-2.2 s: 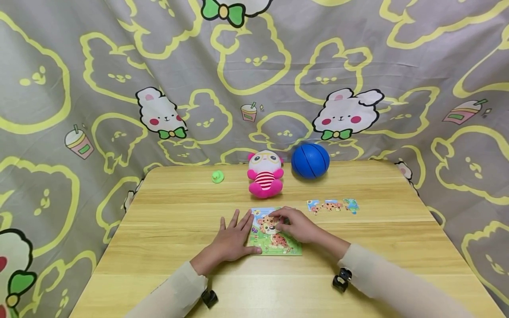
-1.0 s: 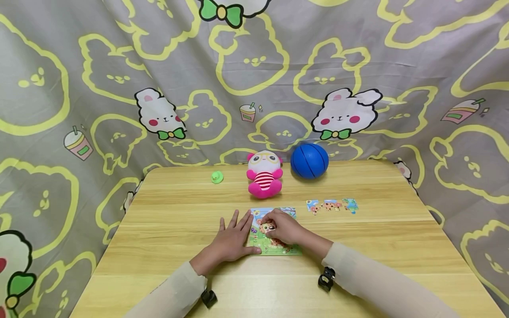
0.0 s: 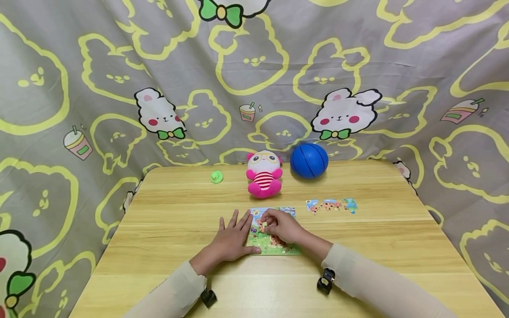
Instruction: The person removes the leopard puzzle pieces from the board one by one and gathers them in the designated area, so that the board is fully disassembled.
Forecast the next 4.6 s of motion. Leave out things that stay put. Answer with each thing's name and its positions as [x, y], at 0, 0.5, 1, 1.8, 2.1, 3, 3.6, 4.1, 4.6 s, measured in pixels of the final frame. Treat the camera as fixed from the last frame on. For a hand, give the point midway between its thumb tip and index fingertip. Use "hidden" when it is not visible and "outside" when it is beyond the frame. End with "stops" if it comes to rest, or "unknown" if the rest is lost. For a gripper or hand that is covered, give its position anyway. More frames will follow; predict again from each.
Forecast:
joined puzzle pieces with purple flower and leopard cheek: [261, 227] [261, 226] [264, 225] [283, 223] [297, 224] [316, 224] stops
right hand: [263, 228] [263, 226] [265, 225] [285, 223] [299, 223] [320, 222] stops

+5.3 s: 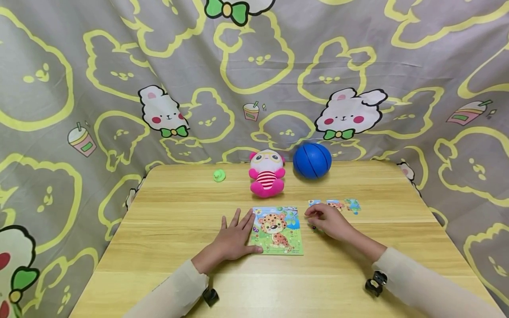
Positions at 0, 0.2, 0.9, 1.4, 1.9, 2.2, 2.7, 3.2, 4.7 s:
right hand: [309, 220] [302, 220] [282, 225] [278, 227] [276, 227] [277, 229] [278, 230] [277, 228] [276, 224]

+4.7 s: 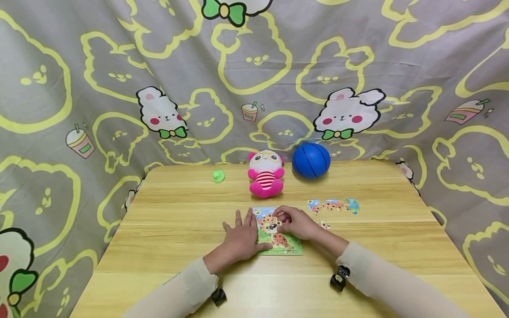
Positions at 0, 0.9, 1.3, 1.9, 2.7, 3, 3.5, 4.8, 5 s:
leopard face puzzle piece: [275, 227] [275, 227] [276, 227] [279, 226] [311, 226] [326, 226] [339, 225] stops
right hand: [275, 224] [277, 223] [277, 224] [279, 221] [312, 219] [327, 218] [340, 217] stops

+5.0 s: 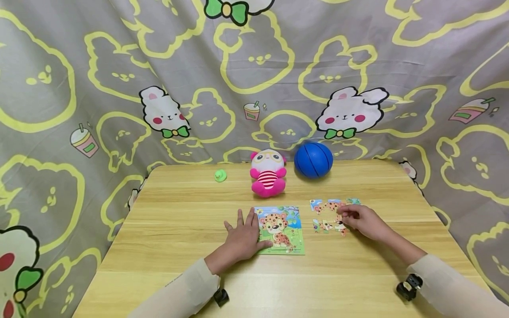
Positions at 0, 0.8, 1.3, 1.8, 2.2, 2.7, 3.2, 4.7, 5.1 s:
blue and green edge puzzle piece: [294, 224] [294, 224] [294, 224] [294, 224] [294, 225] [294, 225] [295, 224] [330, 222] [345, 221]
right hand: [341, 216] [311, 221] [295, 227] [293, 231] [294, 232] [293, 231] [295, 227] [333, 222] [349, 219]

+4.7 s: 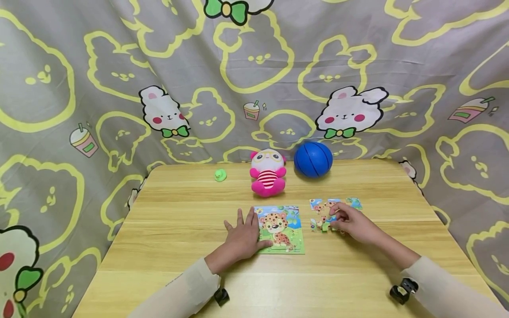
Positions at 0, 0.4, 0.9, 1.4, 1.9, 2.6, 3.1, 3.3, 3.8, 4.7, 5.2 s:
blue and green edge puzzle piece: [329, 222] [345, 220] [359, 221] stops
right hand: [332, 221] [348, 219] [365, 219] [366, 221] [366, 222] [366, 221] [362, 216] [355, 215] [325, 218] [275, 234] [272, 238]

